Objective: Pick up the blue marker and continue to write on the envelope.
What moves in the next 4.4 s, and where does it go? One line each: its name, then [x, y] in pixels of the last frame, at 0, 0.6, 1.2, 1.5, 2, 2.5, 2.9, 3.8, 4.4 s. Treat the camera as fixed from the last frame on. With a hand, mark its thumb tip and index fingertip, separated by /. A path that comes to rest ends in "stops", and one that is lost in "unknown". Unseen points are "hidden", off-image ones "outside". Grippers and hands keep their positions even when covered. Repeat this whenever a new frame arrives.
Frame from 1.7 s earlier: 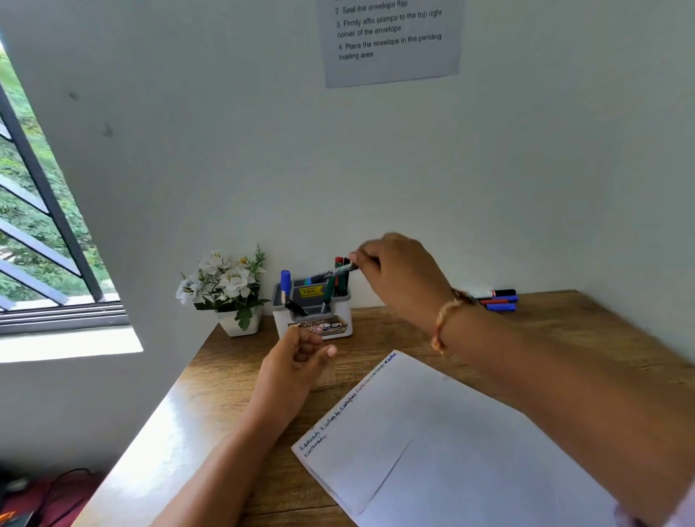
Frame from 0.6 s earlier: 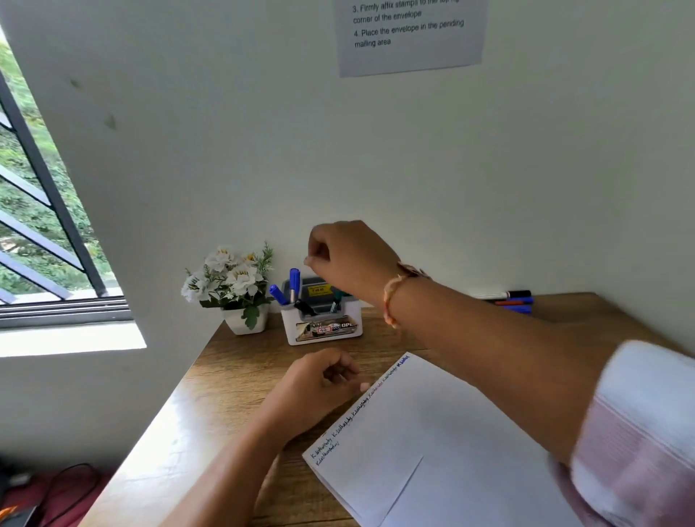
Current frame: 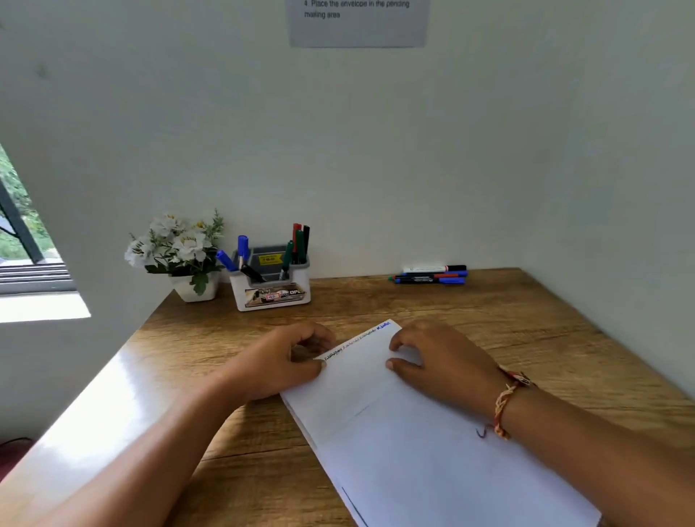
large white paper envelope: [437, 440] [450, 434] [440, 417] [438, 415] [448, 418] [459, 424] [445, 410] stops
blue marker with black barrel: [430, 280] [430, 280] [430, 280] [419, 283] [391, 265] [382, 320] [370, 317] [411, 316] [370, 344]
blue marker cap: [453, 280] [453, 280] [426, 288] [411, 293] [383, 302] [365, 351] [348, 339] [313, 327] [316, 354]
left hand: [318, 364]/[337, 341] [319, 361]/[333, 343] [323, 360]/[333, 344] [324, 358]/[332, 343] [330, 379]/[334, 342] [352, 380]/[349, 341] [350, 349]/[353, 334] [318, 324]/[331, 319] [334, 358]/[340, 350]
right hand: [386, 359]/[389, 346] [407, 347]/[414, 338] [423, 290]/[424, 278] [422, 288]/[422, 283] [392, 259]/[397, 267] [382, 313]/[383, 318] [367, 312]/[364, 323] [382, 305]/[359, 321] [349, 361]/[343, 354]

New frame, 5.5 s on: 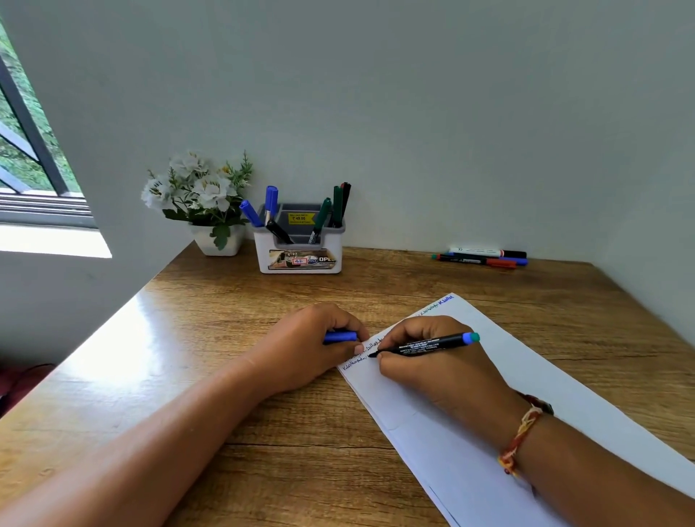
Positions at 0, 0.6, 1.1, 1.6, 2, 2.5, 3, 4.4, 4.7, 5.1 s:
blue marker with black barrel: [425, 347] [427, 342] [427, 347] [429, 342] [430, 340] [431, 339] [435, 337] [439, 333] stops
right hand: [380, 357]/[377, 352] [383, 353]/[381, 349] [382, 356]/[382, 348] [385, 353]/[383, 347] [387, 350]/[385, 347] [388, 350]/[386, 346] [390, 348]/[389, 345] [396, 345]/[396, 345] stops

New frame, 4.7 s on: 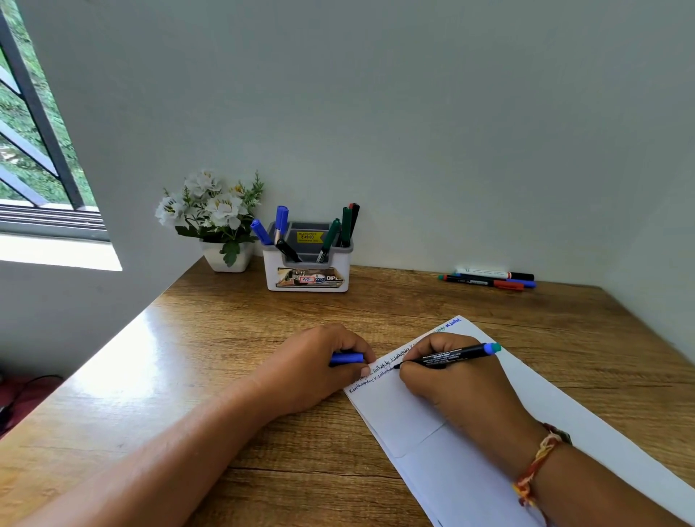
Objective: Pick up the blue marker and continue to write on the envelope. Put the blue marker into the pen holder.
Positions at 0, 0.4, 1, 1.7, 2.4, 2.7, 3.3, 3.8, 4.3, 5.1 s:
blue marker with black barrel: [447, 356] [448, 358] [499, 311] [474, 332] [429, 332] [423, 337] [356, 297] [414, 168] [355, 196] [353, 224]
blue marker cap: [347, 359] [347, 358] [361, 326] [375, 334] [372, 336] [371, 342] [392, 339] [436, 142] [361, 180] [355, 209]
left hand: [368, 366]/[378, 358] [370, 368]/[378, 358] [388, 337]/[377, 323] [401, 354]/[392, 329] [400, 356]/[392, 332] [391, 357]/[388, 342] [379, 316]/[376, 331] [356, 303]/[350, 298] [354, 306]/[345, 303] [367, 331]/[359, 318]
right hand: [402, 366]/[402, 366] [401, 366]/[403, 367] [452, 293]/[424, 295] [426, 319]/[406, 326] [429, 315]/[413, 327] [417, 324]/[405, 338] [375, 357]/[380, 325] [421, 146]/[426, 154] [352, 173]/[364, 186] [476, 296]/[479, 279]

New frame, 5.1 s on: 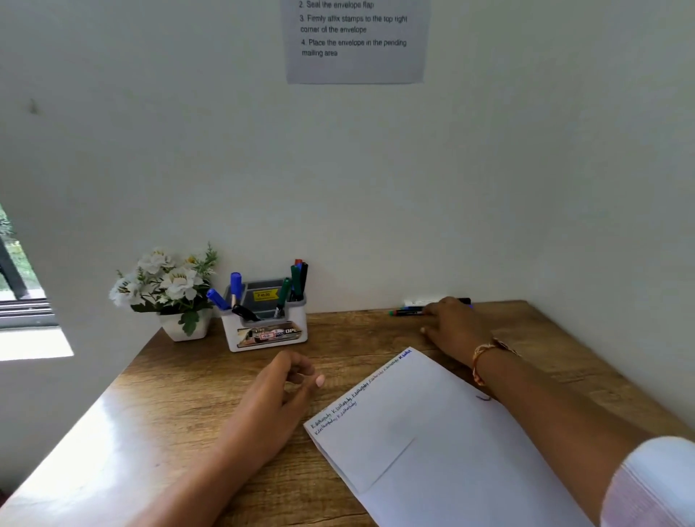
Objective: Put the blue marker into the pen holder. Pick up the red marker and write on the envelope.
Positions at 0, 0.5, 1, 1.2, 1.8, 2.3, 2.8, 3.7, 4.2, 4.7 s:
red marker with black barrel: [421, 312] [426, 317] [403, 291] [374, 334] [413, 388] [422, 384] [438, 377] [366, 374] [364, 369] [364, 363]
red marker cap: hidden hidden [417, 320] [361, 358] [359, 393] [354, 392] [316, 376] [320, 406] stops
left hand: [324, 379]/[316, 368] [324, 382]/[316, 371] [324, 380]/[320, 370] [339, 387]/[334, 369] [357, 408]/[351, 387] [353, 398]/[369, 377] [329, 379]/[331, 367] [337, 411]/[345, 392] [332, 410]/[347, 391] [329, 410]/[345, 399]
right hand: [423, 327]/[424, 310] [426, 319]/[428, 311] [403, 296]/[405, 295] [372, 325]/[371, 330] [367, 365]/[347, 372] [367, 373]/[342, 383] [387, 357]/[382, 372] [367, 395]/[361, 389] stops

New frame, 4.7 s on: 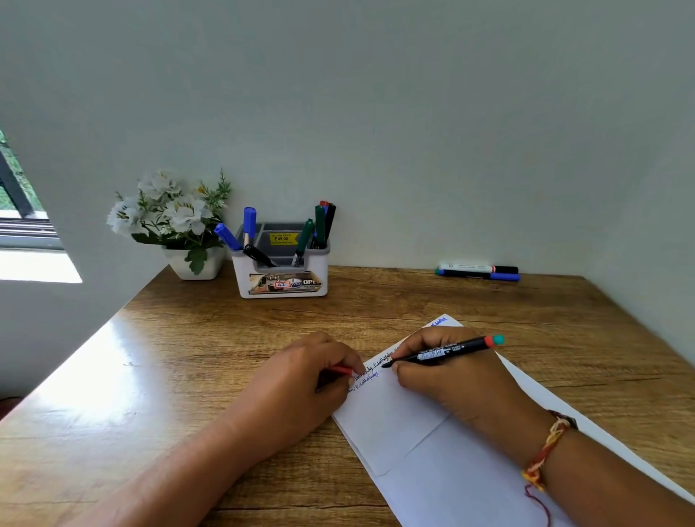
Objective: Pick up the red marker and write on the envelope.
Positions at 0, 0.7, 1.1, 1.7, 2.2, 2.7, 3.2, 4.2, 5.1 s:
right hand: [397, 366]/[390, 358] [395, 368]/[390, 367] [397, 368]/[392, 364] [399, 370]/[393, 368] [401, 367]/[396, 365] [402, 365]/[400, 366] [404, 365]/[401, 364] [407, 363]/[404, 364] [409, 363]/[404, 358]

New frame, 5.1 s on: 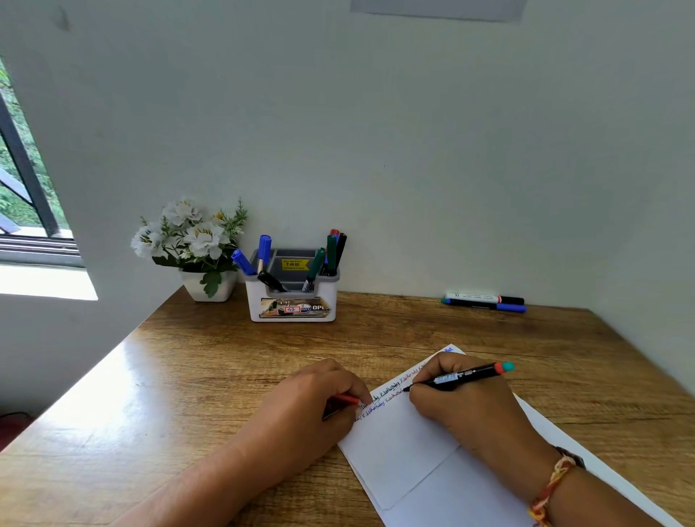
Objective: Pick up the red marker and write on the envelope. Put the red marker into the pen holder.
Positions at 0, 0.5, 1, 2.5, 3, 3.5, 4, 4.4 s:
red marker with black barrel: [459, 377] [460, 376] [481, 351] [425, 362] [411, 254] [337, 201] [311, 250] [311, 257]
red marker cap: [346, 399] [346, 399] [349, 370] [378, 376] [447, 274] [348, 174] [314, 224] [312, 241]
left hand: [355, 405]/[375, 396] [354, 405]/[374, 396] [364, 382]/[370, 344] [380, 391]/[364, 346] [363, 377]/[344, 337] [355, 369]/[335, 334] stops
right hand: [415, 393]/[411, 388] [415, 392]/[412, 388] [428, 340]/[415, 338] [394, 376]/[372, 372] [422, 262]/[417, 273] [329, 196]/[344, 184] [306, 235]/[310, 227] [331, 214]/[336, 214]

